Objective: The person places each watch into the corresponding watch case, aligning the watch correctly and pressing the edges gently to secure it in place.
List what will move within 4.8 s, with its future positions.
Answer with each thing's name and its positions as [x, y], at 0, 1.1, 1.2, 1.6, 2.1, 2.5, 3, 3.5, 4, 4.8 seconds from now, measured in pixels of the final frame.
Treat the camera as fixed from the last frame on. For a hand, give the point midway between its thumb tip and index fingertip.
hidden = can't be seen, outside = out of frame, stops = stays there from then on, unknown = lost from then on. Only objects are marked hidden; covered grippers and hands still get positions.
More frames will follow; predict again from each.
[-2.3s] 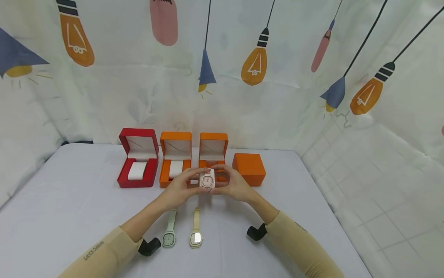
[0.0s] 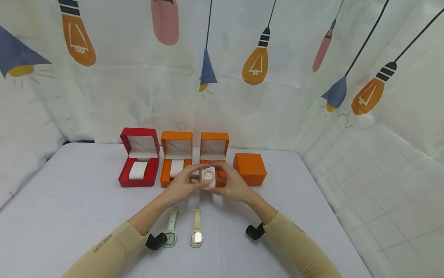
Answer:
pink watch on white cushion: [208, 178] [211, 173] [211, 173] stops
left hand: [201, 177] [197, 175] [196, 175] [196, 177] [195, 178] [195, 178] [195, 178] [197, 172] [199, 156] [203, 134]
right hand: [203, 178] [205, 175] [205, 174] [208, 169] [208, 168] [208, 169] [208, 170] [211, 169] [219, 156] [221, 132]

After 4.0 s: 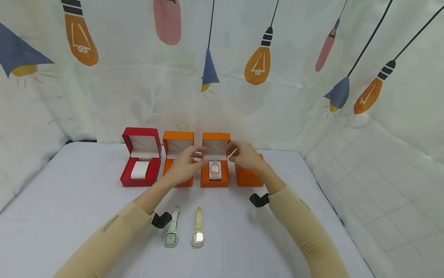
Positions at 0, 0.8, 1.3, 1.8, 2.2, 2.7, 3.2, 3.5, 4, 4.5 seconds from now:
left hand: [200, 157] [205, 134] [205, 130] [205, 133] [206, 136] [206, 137] [205, 140] [206, 141] [206, 144] [206, 145]
right hand: [221, 156] [223, 132] [220, 134] [218, 134] [217, 136] [217, 138] [217, 140] [217, 141] [217, 143] [217, 146]

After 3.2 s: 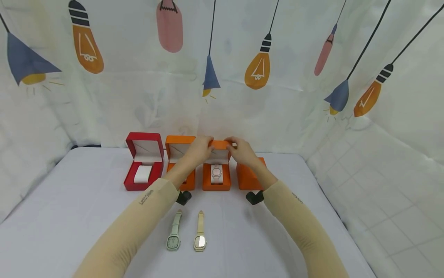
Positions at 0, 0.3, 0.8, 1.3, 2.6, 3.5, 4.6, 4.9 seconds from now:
left hand: [207, 143] [207, 145] [207, 147] [207, 149] [208, 155] [207, 158] [207, 166] [207, 172]
right hand: [218, 143] [218, 144] [219, 146] [218, 149] [219, 155] [219, 158] [219, 166] [219, 171]

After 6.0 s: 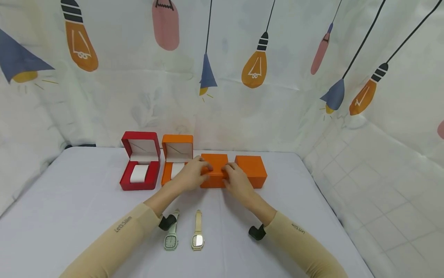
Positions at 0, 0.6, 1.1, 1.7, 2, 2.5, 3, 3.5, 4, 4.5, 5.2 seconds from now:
left hand: [204, 176] [195, 172] [179, 169] [170, 172] [169, 173] [170, 173] [170, 174] [170, 173] [170, 171] stops
right hand: [215, 177] [216, 177] [213, 189] [208, 205] [206, 211] [204, 212] [203, 213] [201, 215] [201, 210] [200, 214] [194, 220]

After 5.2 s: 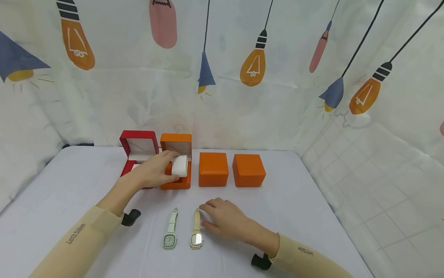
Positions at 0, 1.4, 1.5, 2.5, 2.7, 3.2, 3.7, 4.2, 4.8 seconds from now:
white watch cushion: [180, 166] [180, 167] [180, 167] [181, 172] [183, 173] [185, 178] [191, 185] [196, 189] [196, 190]
pale yellow watch: [196, 235] [195, 234] [196, 234] [203, 211] [206, 206] [209, 198] stops
left hand: [170, 168] [171, 169] [172, 169] [173, 173] [174, 173] [177, 179] [182, 185] [187, 189] [192, 191]
right hand: [193, 219] [187, 234] [188, 234] [194, 210] [197, 205] [201, 195] [203, 188] [203, 185] [200, 186]

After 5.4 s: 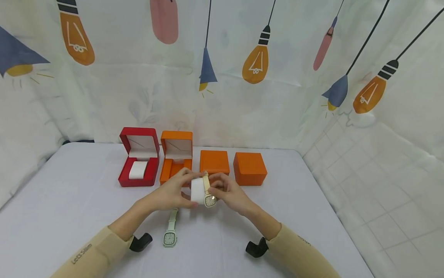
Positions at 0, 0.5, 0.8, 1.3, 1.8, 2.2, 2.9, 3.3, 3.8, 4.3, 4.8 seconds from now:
white watch cushion: [198, 190] [196, 188] [196, 187] [196, 185] [198, 183] stops
pale yellow watch: [209, 195] [207, 193] [207, 190] [207, 188] [210, 185] [209, 184] [209, 180] [208, 181] stops
left hand: [194, 192] [192, 189] [191, 188] [190, 186] [190, 184] [190, 181] [190, 179] [191, 179] stops

